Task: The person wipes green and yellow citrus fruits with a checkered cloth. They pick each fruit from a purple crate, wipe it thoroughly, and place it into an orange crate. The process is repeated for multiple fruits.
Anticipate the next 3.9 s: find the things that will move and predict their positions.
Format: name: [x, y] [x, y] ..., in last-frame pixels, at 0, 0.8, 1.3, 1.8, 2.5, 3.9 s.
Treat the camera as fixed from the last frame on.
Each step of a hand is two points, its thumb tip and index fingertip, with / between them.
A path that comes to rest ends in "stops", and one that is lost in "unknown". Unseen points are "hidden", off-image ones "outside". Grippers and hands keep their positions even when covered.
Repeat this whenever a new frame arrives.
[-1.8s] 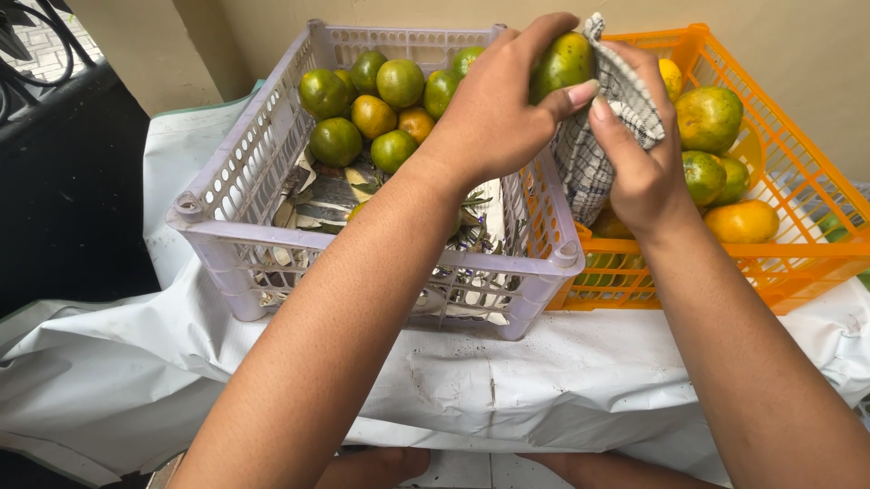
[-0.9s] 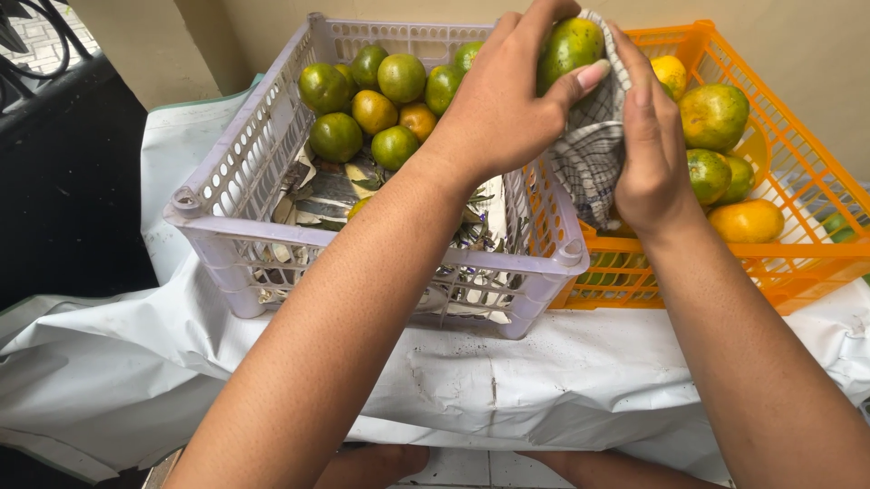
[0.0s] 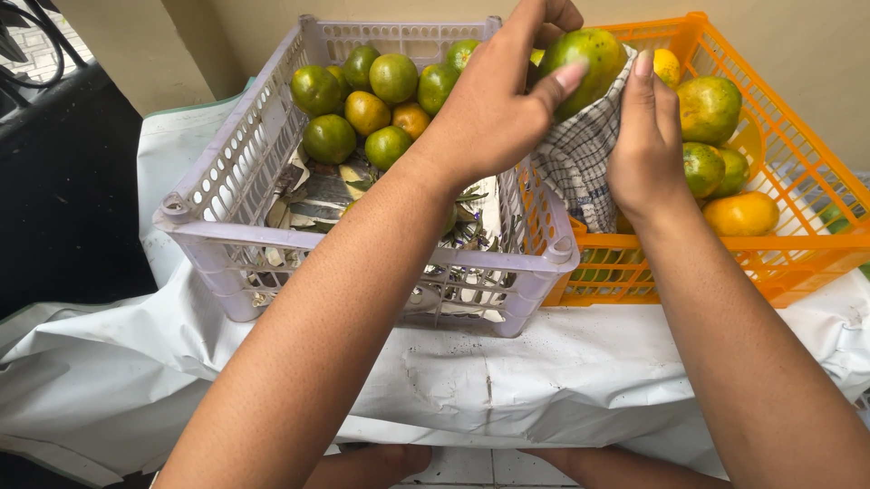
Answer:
green citrus fruit with yellow patches: [582, 68] [574, 60] [576, 84] [568, 75] [579, 78] [573, 87]
left hand: [575, 75]/[573, 30] [580, 42]/[586, 15] [601, 97]/[583, 63] [560, 32]/[566, 33] [579, 50]/[556, 36] [572, 20]/[564, 84]
right hand: [644, 55]/[579, 55] [626, 64]/[611, 25] [650, 62]/[584, 45] [614, 66]/[590, 25] [638, 57]/[589, 89] [528, 132]/[579, 29]

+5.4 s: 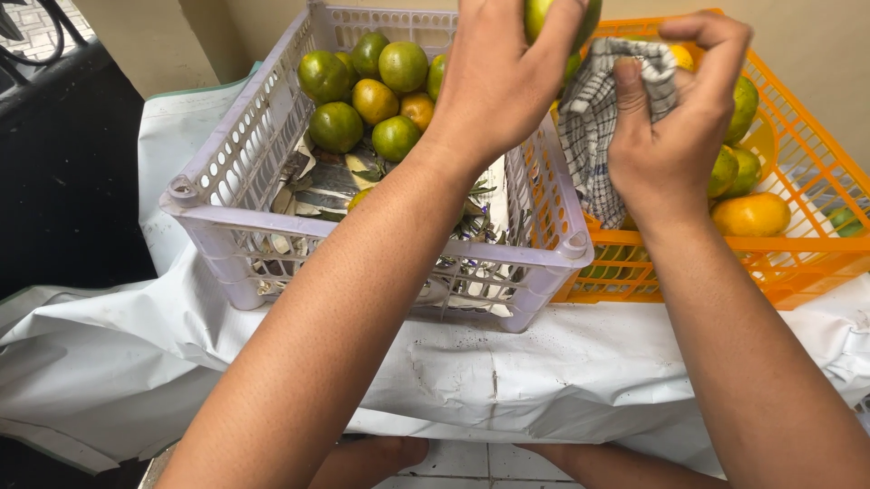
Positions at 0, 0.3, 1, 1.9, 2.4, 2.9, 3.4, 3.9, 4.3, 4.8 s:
green citrus fruit with yellow patches: [563, 14] [528, 1] [559, 19] [605, 71] [615, 87] [595, 74] [596, 86] [612, 78] [642, 63] [669, 76]
checkered cloth: [598, 122] [549, 140] [529, 181] [533, 194] stops
left hand: outside outside [572, 3]/[540, 10] [592, 28]/[563, 59] [628, 46]/[599, 60] [575, 44]/[552, 65] [592, 52]/[541, 84] [556, 71]/[561, 45] [568, 80]/[584, 53] [591, 140]/[590, 128]
right hand: [628, 53]/[671, 33] [559, 136]/[553, 73] [562, 119]/[553, 111] [605, 84]/[621, 15] [673, 55]/[643, 55] [546, 108]/[610, 34] [553, 111]/[595, 53] [583, 87]/[630, 37] [607, 80]/[634, 31] [646, 98]/[653, 46]

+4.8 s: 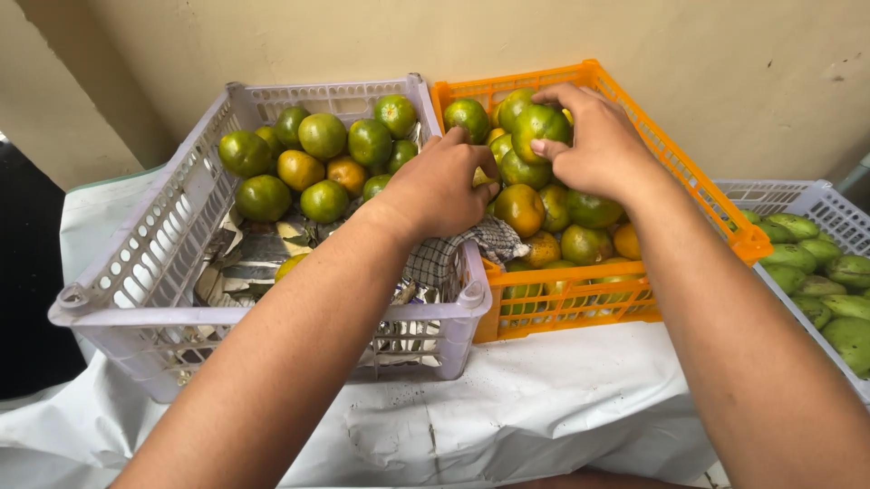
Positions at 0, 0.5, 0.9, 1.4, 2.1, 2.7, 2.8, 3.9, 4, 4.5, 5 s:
green citrus fruit with yellow patches: [541, 132] [513, 169] [513, 169] [513, 169] [513, 169] [513, 169] [513, 169] hidden hidden hidden hidden
checkered cloth: [459, 250] [459, 250] [459, 250] [459, 250] [459, 250] [459, 250] [459, 250] [489, 153] [500, 170] [496, 145] [474, 179]
yellow-orange citrus fruit: [292, 269] [292, 269] [292, 269] [292, 269] [291, 294] [297, 185] [299, 175] [395, 126] [425, 115] [437, 131] [439, 133]
left hand: [495, 189]/[495, 177] [479, 174]/[477, 151] [439, 164]/[444, 148] [310, 240]/[326, 236] [315, 300]/[311, 274] [350, 199]/[311, 171] [340, 165]/[322, 159] [414, 105]/[406, 99] [441, 86]/[431, 85] [449, 105]/[424, 96] [465, 116]/[443, 116]
right hand: [538, 146]/[535, 101] [531, 137]/[519, 130] [498, 148]/[487, 140] [350, 266]/[335, 231] [352, 273]/[342, 231] [325, 239]/[309, 160] [332, 217]/[318, 138] [508, 53]/[491, 96] [472, 70]/[471, 108] [533, 107]/[484, 87] [493, 120]/[470, 126]

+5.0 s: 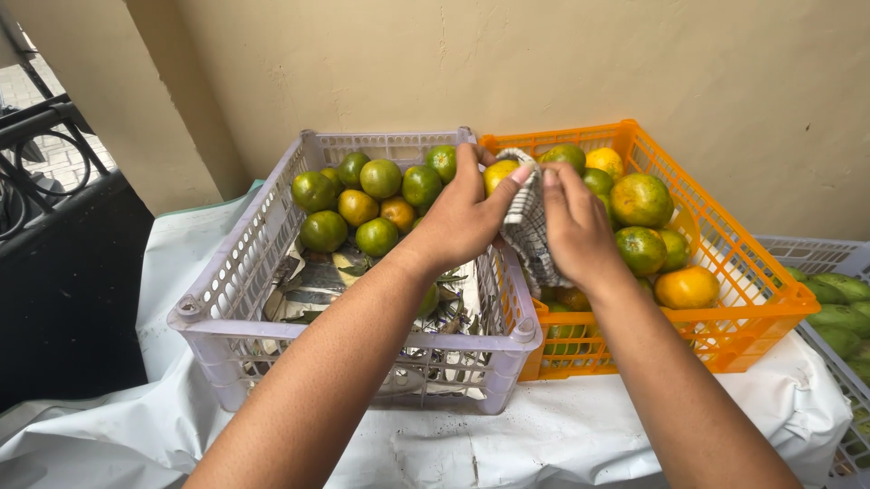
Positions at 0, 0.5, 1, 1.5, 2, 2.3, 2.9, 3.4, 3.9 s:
checkered cloth: [527, 224] [524, 216] [529, 189] [537, 204] [520, 197] [522, 190] [522, 204] [518, 206] [529, 205]
yellow-orange citrus fruit: [503, 183] [506, 182] [511, 192] [519, 187] [492, 182] [510, 187] [482, 183] [489, 182] [511, 190]
left hand: [524, 169]/[501, 167] [526, 168]/[501, 166] [521, 183]/[497, 171] [501, 179]/[508, 152] [486, 173]/[475, 153] [505, 185]/[503, 154] [489, 165]/[469, 157] [468, 177]/[466, 165] [525, 177]/[492, 180]
right hand: [548, 174]/[524, 177] [546, 176]/[530, 163] [543, 183]/[523, 159] [551, 176]/[529, 147] [514, 197]/[501, 161] [543, 183]/[523, 144] [501, 207]/[498, 158] [514, 194]/[511, 146] [563, 179]/[527, 151]

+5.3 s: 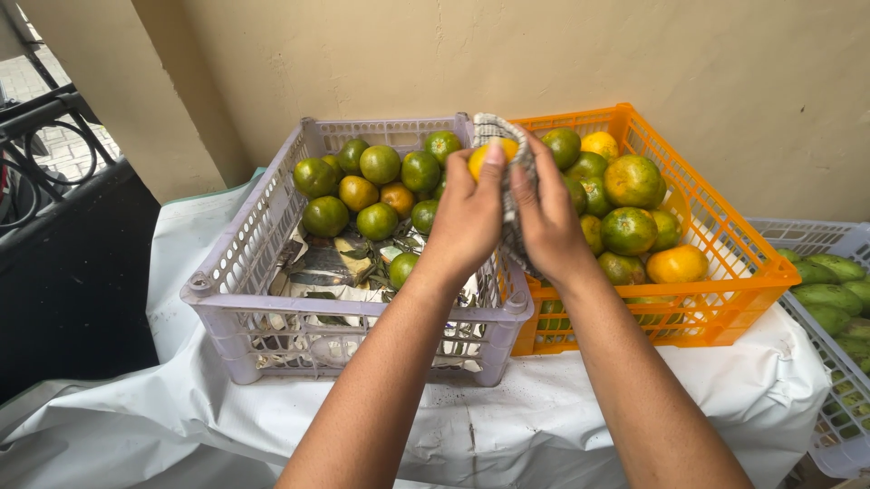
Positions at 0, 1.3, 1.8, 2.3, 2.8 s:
checkered cloth: [511, 183] [503, 195] [498, 200] [515, 197] [525, 201]
yellow-orange citrus fruit: [492, 160] [480, 163] [478, 161] [493, 169] [507, 178]
left hand: [491, 145]/[485, 151] [451, 136]/[458, 145] [463, 136]/[463, 157] [499, 142]/[490, 156] [531, 163]/[524, 158]
right hand: [523, 160]/[514, 124] [496, 174]/[492, 137] [513, 171]/[491, 129] [544, 156]/[506, 137] [555, 158]/[510, 145]

